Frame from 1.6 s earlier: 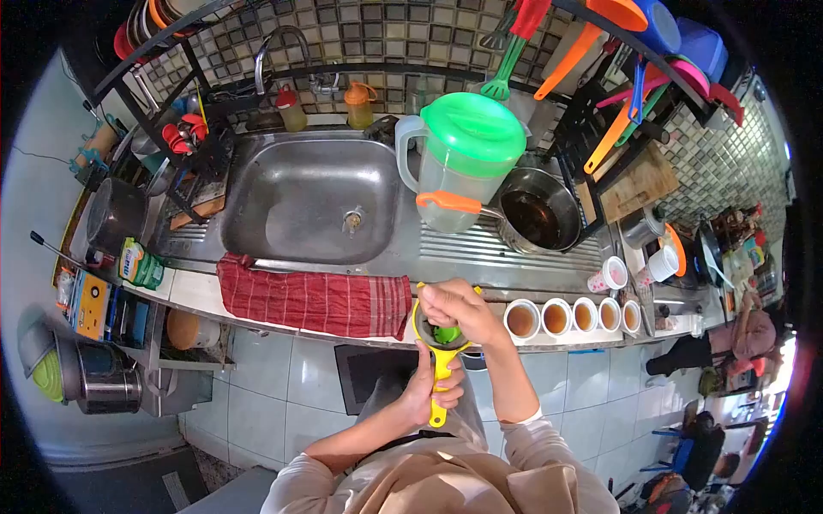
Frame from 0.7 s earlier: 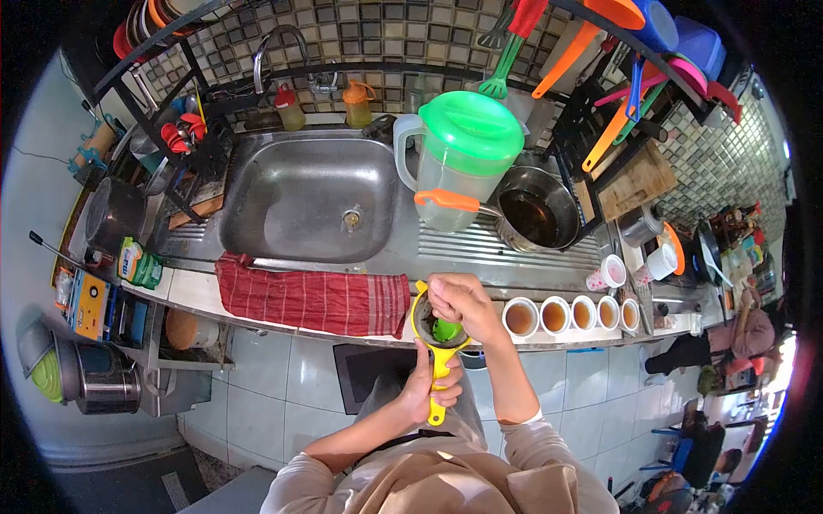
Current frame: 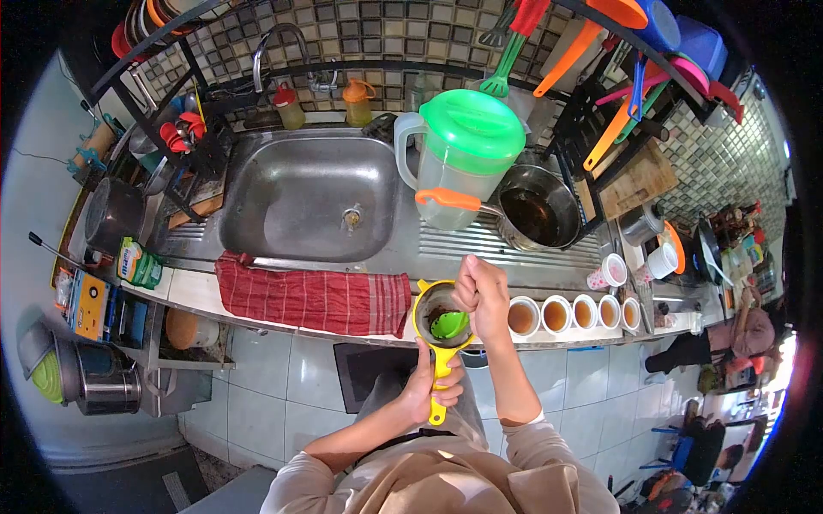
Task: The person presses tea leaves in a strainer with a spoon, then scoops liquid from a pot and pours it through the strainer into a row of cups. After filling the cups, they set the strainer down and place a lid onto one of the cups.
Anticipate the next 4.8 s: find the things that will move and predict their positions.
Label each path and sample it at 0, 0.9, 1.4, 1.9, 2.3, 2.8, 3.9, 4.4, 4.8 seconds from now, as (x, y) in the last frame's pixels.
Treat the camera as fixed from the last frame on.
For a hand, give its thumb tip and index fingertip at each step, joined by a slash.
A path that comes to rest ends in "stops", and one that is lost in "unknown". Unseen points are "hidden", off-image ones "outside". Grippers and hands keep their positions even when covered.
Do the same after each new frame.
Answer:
green plastic ladle: (454, 323) (453, 318) (448, 326) (439, 325) (452, 322) (436, 329) (449, 325) (448, 326) (441, 327)
right hand: (473, 255)/(475, 290) (464, 256)/(472, 289) (444, 352)/(446, 362) (453, 299)/(449, 323) (487, 274)/(474, 304) (456, 317)/(445, 339) (477, 290)/(460, 315) (393, 337)/(399, 341) (454, 295)/(444, 320)

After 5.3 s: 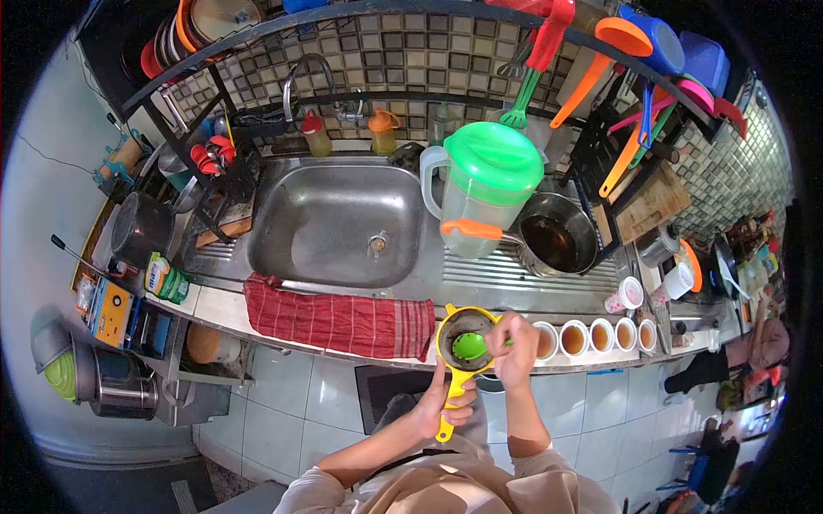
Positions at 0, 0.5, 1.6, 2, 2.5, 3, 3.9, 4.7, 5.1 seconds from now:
right hand: (515, 319)/(501, 345) (508, 322)/(502, 347) (494, 410)/(483, 401) (454, 432)/(458, 409) (450, 426)/(466, 407) (453, 430)/(470, 411) (487, 392)/(482, 391) (521, 368)/(508, 378) (513, 378)/(497, 387)

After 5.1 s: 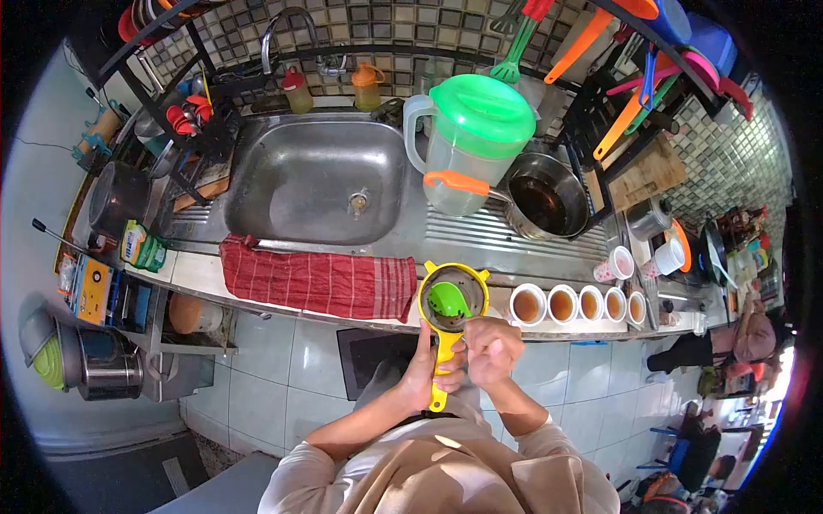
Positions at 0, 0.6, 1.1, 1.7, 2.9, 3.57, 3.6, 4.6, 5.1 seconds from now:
green plastic ladle: (458, 307) (458, 298) (469, 294) (468, 297) (468, 299) (466, 310) (466, 310) (466, 304) (464, 295)
right hand: (502, 342)/(484, 351) (499, 341)/(481, 346) (503, 361)/(487, 354) (486, 352)/(477, 352) (494, 308)/(487, 331) (517, 362)/(490, 361) (513, 362)/(488, 361) (516, 353)/(492, 351) (506, 314)/(492, 326)

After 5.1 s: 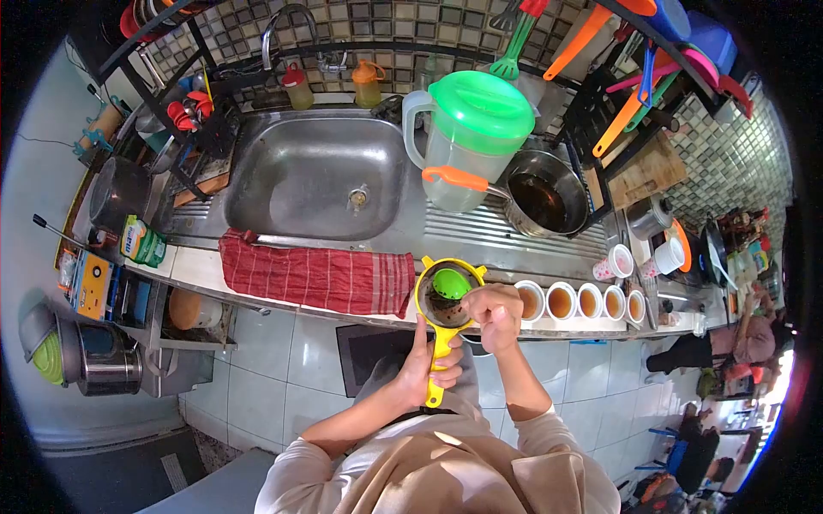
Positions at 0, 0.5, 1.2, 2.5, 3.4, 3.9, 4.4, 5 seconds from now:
right hand: (502, 309)/(489, 322) (475, 378)/(462, 362) (460, 401)/(448, 371) (465, 261)/(467, 295) (471, 267)/(473, 300) (473, 266)/(474, 301) (474, 270)/(475, 303) (482, 262)/(482, 297)

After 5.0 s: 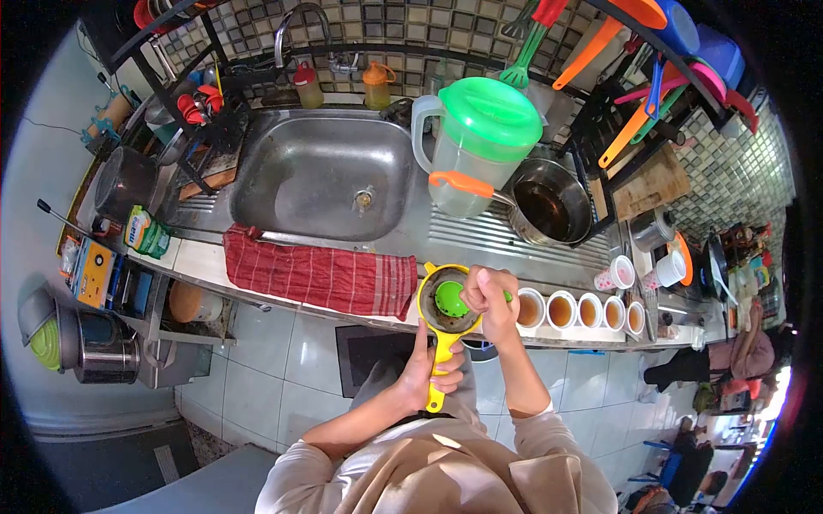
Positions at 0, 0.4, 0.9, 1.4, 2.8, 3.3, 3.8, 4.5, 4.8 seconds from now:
green plastic ladle: (457, 298) (454, 300) (466, 300) (484, 301) (568, 231) (572, 224) (574, 222) (544, 238) (502, 268)
right hand: (485, 268)/(484, 303) (467, 278)/(475, 304) (502, 320)/(488, 335) (557, 312)/(525, 328) (604, 210)/(589, 220) (618, 220)/(596, 225) (625, 213)/(603, 223) (626, 207)/(599, 232) (591, 222)/(565, 258)

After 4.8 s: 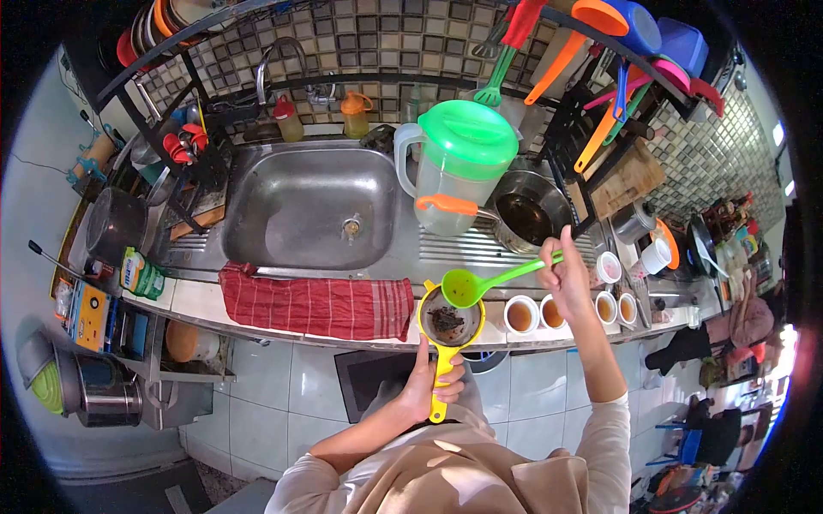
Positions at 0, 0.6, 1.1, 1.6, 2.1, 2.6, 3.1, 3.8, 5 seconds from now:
yellow mesh strainer: (449, 342) (449, 343) (455, 341) (461, 340) (468, 341) (464, 340) (461, 339) stops
green plastic ladle: (494, 280) (485, 299) (485, 303) (503, 297) (507, 302) (492, 318) (513, 303) (506, 318) (499, 318)
right hand: (572, 227)/(551, 263) (546, 271)/(524, 305) (541, 294)/(522, 318) (591, 266)/(559, 301) (601, 297)/(561, 321) (563, 376)/(537, 362) (592, 333)/(560, 334) (565, 309)/(545, 320) (530, 298)/(515, 320)

